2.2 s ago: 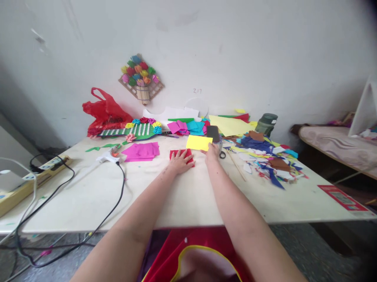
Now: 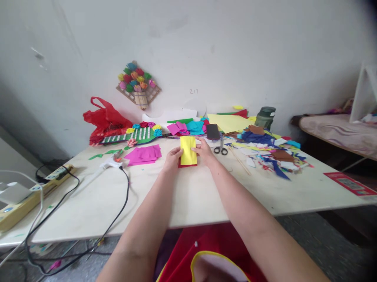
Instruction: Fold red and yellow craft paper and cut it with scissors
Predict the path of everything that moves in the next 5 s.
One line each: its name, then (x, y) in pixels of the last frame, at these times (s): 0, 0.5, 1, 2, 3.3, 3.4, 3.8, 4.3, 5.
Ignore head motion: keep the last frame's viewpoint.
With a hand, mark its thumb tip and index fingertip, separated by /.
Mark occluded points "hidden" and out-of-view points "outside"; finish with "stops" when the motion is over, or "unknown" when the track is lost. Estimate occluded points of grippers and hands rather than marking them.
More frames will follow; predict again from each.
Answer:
right hand: (192, 149)/(195, 139) (191, 151)/(191, 138) (193, 150)/(195, 135) (193, 148)/(190, 137) (182, 152)/(187, 140) (182, 152)/(185, 141) (181, 154)/(185, 140) (181, 155)/(183, 142) (189, 146)/(188, 150)

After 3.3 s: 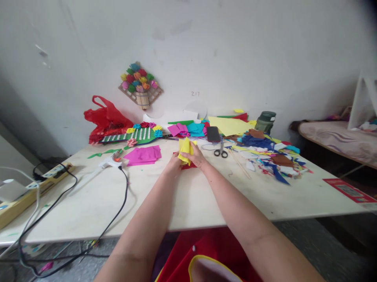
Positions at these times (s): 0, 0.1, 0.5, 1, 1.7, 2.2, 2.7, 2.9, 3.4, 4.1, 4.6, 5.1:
yellow crepe paper strip: (185, 150) (185, 150) (184, 150) (185, 150) (184, 150) (183, 149) (186, 147) (186, 147) (182, 146) (179, 146) (178, 146) (184, 141)
left hand: (190, 154)/(189, 152) (190, 154)/(189, 151) (188, 154)/(187, 153) (188, 152)/(188, 151) (187, 151)/(183, 147) (181, 154)/(180, 150) (185, 148)/(186, 149) (185, 149)/(184, 150) (186, 150)/(186, 149) (184, 149)/(183, 147) (181, 147)/(180, 146) (182, 147)/(179, 146)
right hand: (182, 154)/(187, 142) (182, 154)/(186, 142) (182, 156)/(186, 142) (181, 156)/(184, 143) (190, 148)/(188, 151) (194, 147)/(192, 148) (194, 147)/(191, 146) (196, 146)/(193, 144) (184, 150)/(191, 139) (186, 155)/(185, 143) (191, 148)/(189, 151) (194, 145)/(194, 145)

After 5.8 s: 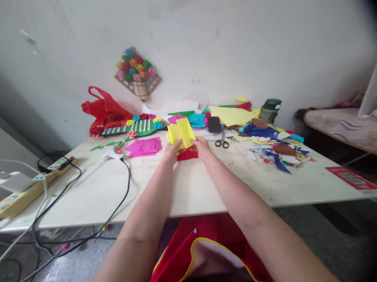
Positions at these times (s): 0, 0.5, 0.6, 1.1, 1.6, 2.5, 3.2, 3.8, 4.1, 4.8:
right hand: (191, 140)/(191, 139) (189, 141)/(192, 131) (190, 142)/(190, 131) (191, 141)/(189, 135) (182, 143)/(185, 138) (199, 138)/(201, 129) (192, 139)/(191, 133) (185, 140)/(186, 138) (191, 139)/(189, 143) (200, 136)/(197, 133)

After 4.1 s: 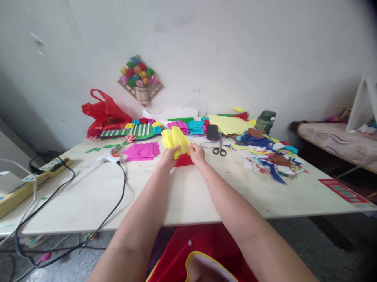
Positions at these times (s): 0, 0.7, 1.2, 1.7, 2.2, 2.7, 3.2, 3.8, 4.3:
yellow crepe paper strip: (176, 141) (180, 140) (181, 139) (182, 140) (182, 139) (181, 140) (190, 137) (195, 142) (201, 150)
left hand: (181, 146)/(178, 139) (176, 146)/(176, 140) (174, 146)/(176, 139) (172, 146)/(172, 139) (173, 147)/(177, 139) (173, 146)/(175, 139) (174, 146)/(172, 141) (172, 144)/(169, 141) (179, 148)/(179, 147)
right hand: (190, 145)/(187, 149) (199, 142)/(196, 139) (194, 146)/(194, 138) (199, 144)/(198, 140) (189, 146)/(194, 139) (198, 142)/(196, 144) (217, 139)/(215, 139) (231, 143)/(227, 142) (218, 145)/(222, 143)

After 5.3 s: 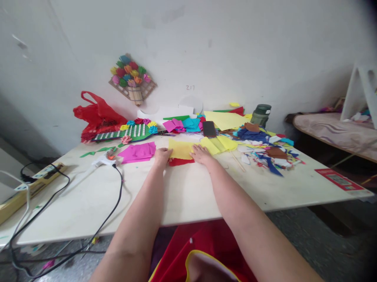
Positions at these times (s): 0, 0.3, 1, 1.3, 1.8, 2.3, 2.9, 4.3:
red craft paper: (181, 161) (181, 161) (181, 161) (177, 164) (162, 147) (158, 145) (171, 147) (176, 150)
left hand: (174, 150)/(172, 152) (175, 153)/(173, 154) (169, 155)/(165, 154) (172, 155)/(169, 155) (158, 148)/(158, 148) (160, 138)/(156, 142) (170, 141)/(166, 146) unknown
right hand: (190, 152)/(192, 146) (187, 150)/(188, 142) (182, 155)/(183, 149) (182, 155)/(183, 149) (182, 157)/(183, 149) (172, 163)/(171, 156) (192, 137)/(184, 139) (187, 149)/(187, 141)

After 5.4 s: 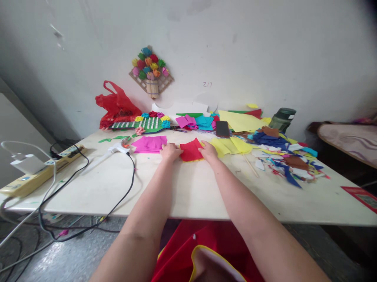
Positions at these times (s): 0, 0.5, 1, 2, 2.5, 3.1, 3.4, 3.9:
right hand: (199, 149)/(201, 142) (198, 149)/(201, 141) (198, 149)/(201, 141) (205, 149)/(205, 141) (192, 148)/(191, 141) unknown

